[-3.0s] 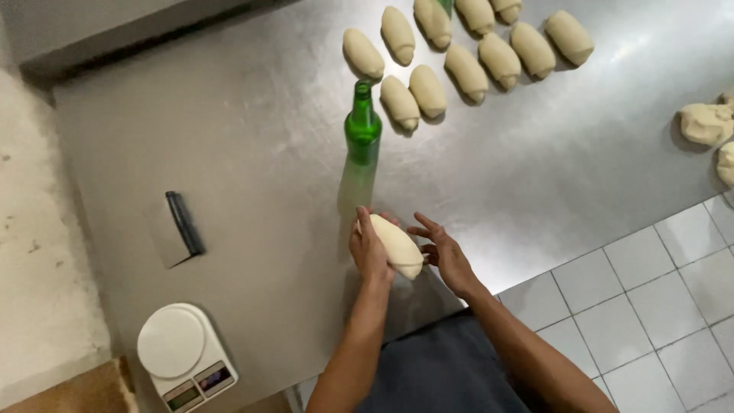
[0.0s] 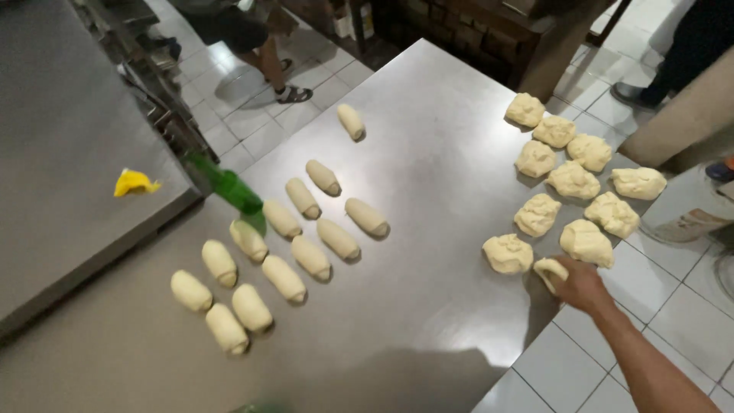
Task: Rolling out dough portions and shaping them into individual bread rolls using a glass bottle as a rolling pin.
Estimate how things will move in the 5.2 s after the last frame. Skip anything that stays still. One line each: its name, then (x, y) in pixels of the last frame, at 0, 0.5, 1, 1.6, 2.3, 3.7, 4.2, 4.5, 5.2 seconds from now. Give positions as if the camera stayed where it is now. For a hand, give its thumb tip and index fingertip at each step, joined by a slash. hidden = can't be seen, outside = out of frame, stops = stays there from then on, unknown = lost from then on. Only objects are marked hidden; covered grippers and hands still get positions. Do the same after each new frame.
pale dough portion: (550, 272) (369, 407) outside outside outside outside stops
pale dough portion: (508, 254) (508, 254) (508, 254) (508, 254) (508, 254) (508, 254) (495, 225) (413, 314) outside
right hand: (548, 276)/(550, 258) (398, 388)/(355, 392) outside outside outside (289, 357)/(287, 328) (501, 231)/(505, 210) (461, 304)/(424, 287) outside

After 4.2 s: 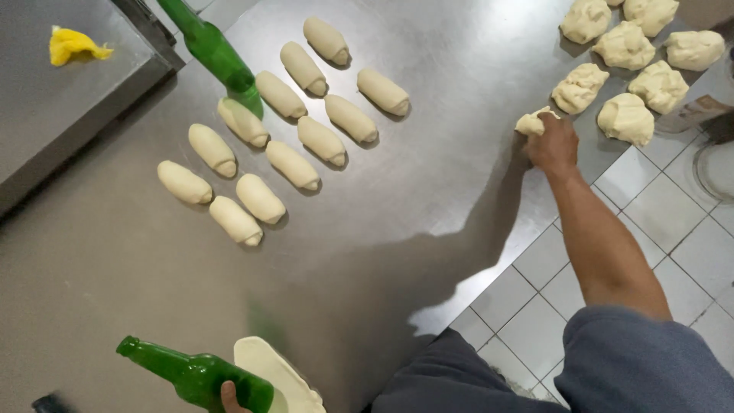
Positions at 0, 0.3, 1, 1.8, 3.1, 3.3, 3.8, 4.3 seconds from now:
green glass bottle: (204, 377) outside outside (281, 375) (278, 383) (274, 361) (229, 383) outside
pale dough portion: (536, 123) (454, 230) outside outside (330, 395) (302, 408) stops
pale dough portion: (579, 87) (579, 87) (579, 87) (579, 87) (579, 87) (579, 87) (559, 129) (447, 272)
left hand: (229, 375)/(213, 364) outside outside (270, 389)/(260, 391) (295, 400)/(256, 389) (284, 385)/(243, 365) (260, 399)/(239, 392) outside
right hand: (533, 133)/(542, 107) (508, 212)/(458, 194) outside (282, 372)/(276, 366) (280, 391)/(259, 369) (269, 353)/(251, 331) (535, 142)/(572, 106) (511, 237)/(449, 223)

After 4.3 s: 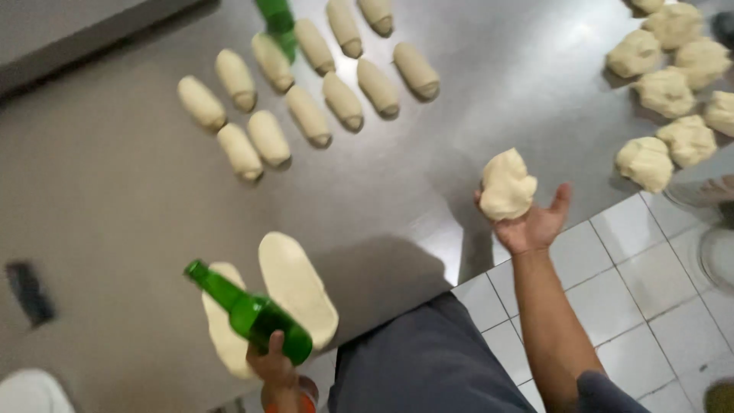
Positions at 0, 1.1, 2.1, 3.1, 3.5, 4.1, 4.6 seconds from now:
green glass bottle: (255, 315) (357, 231) (374, 280) (339, 219) (309, 220) (288, 344) (327, 322)
pale dough portion: (506, 185) (360, 269) (349, 263) (325, 301) stops
pale dough portion: (645, 163) (645, 163) (645, 163) (645, 163) (676, 183) (548, 249) (408, 270)
left hand: (279, 328)/(266, 318) (337, 232)/(327, 223) (357, 287)/(330, 273) (335, 250)/(306, 228) (329, 249)/(308, 241) (312, 363)/(293, 354) (355, 362)/(327, 341)
right hand: (567, 184)/(512, 160) (351, 226)/(350, 221) (365, 291)/(357, 270) (339, 215)/(339, 194) (637, 185)/(692, 176) (598, 237)/(540, 215) (395, 292)/(398, 268)

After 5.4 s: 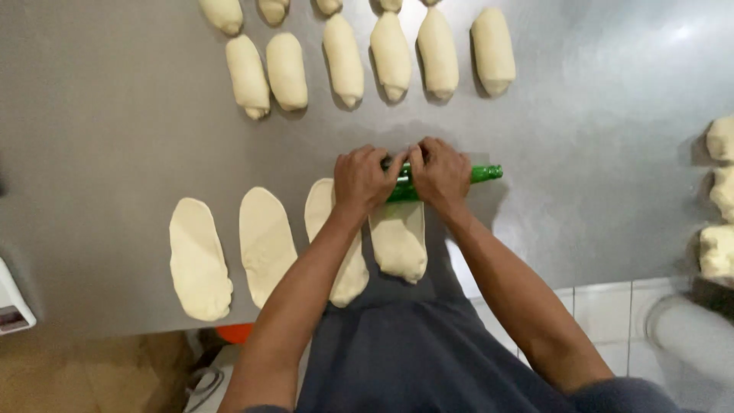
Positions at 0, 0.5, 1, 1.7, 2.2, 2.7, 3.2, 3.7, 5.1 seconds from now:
green glass bottle: (419, 178) (407, 152) (417, 308) (372, 163) (339, 138) (367, 251) (415, 304) (545, 280) (555, 279)
pale dough portion: (398, 229) (394, 231) (401, 221) (413, 235) stops
pale dough portion: (718, 252) (718, 252) (718, 252) (718, 252) outside outside (510, 257) (502, 248) (478, 222)
left hand: (401, 161)/(386, 166) (388, 135)/(369, 126) (406, 316)/(396, 285) (353, 185)/(333, 145) (339, 171)/(317, 156) (371, 272)/(356, 252) (415, 327)/(383, 286) (517, 294)/(526, 266) (493, 278)/(479, 249)
right hand: (416, 157)/(422, 159) (404, 130)/(402, 127) (418, 321)/(418, 277) (357, 154)/(362, 122) (721, 256)/outside outside (494, 274)/(517, 257) (526, 273)/(525, 250) (506, 297)/(513, 259)

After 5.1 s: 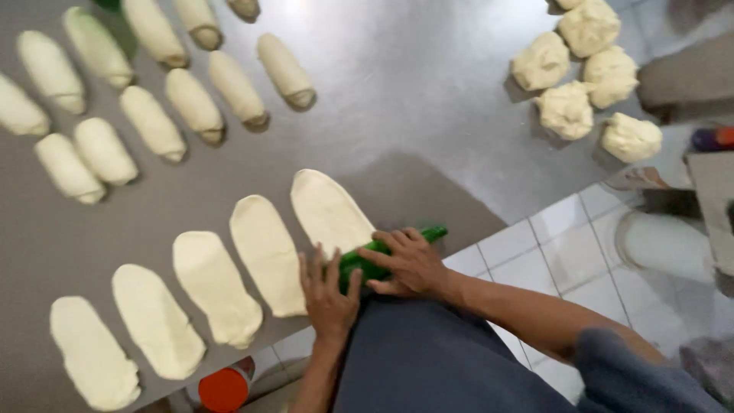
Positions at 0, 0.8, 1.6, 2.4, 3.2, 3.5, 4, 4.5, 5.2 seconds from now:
green glass bottle: (381, 257) (349, 153) outside outside stops
pale dough portion: (335, 223) (357, 243) (328, 227) (336, 225) (334, 218) (323, 213) (316, 194) (306, 170) (306, 127)
left hand: (358, 271)/(336, 250) (337, 184)/(309, 149) (94, 236)/(39, 257) (92, 239)/(9, 276) (384, 274)/(348, 238) (318, 209)/(304, 189) (297, 184)/(299, 173) (278, 154)/(281, 144) (294, 295)/(290, 291)
right hand: (369, 285)/(359, 248) (330, 140)/(330, 134) (366, 258)/(359, 235) (366, 265)/(359, 255) (362, 261)/(353, 232) (338, 203)/(330, 187) (321, 167)/(311, 158) (307, 140)/(297, 137) (299, 127)/(289, 108)

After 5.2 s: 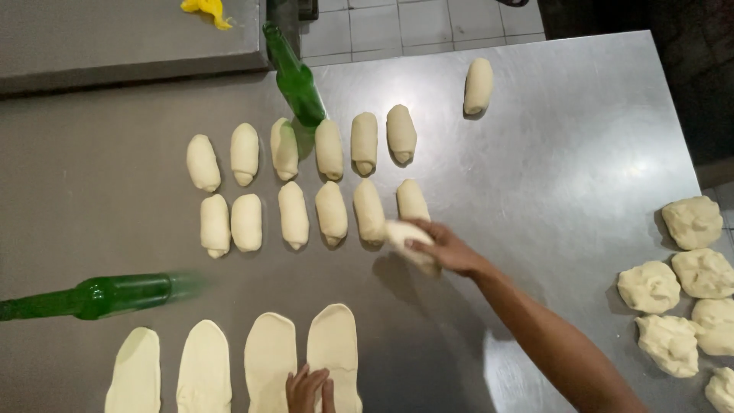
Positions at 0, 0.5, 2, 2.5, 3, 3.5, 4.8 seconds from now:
pale dough portion: (334, 353) (334, 353) (332, 360) (331, 355) (319, 315) (303, 297) (455, 202)
pale dough portion: (411, 242) (439, 103) (445, 130) stops
left hand: (328, 382)/(326, 376) (344, 402)/(339, 388) (359, 400)/(344, 368) (352, 379)/(338, 354) (341, 329)/(340, 305) (292, 276)/(302, 266) (285, 401)/(287, 371)
right hand: (407, 242)/(402, 222) (423, 109)/(455, 80) (349, 397)/(354, 367) (349, 378)/(354, 352) (348, 318)/(349, 297) (322, 298)/(316, 269) outside/(284, 382)

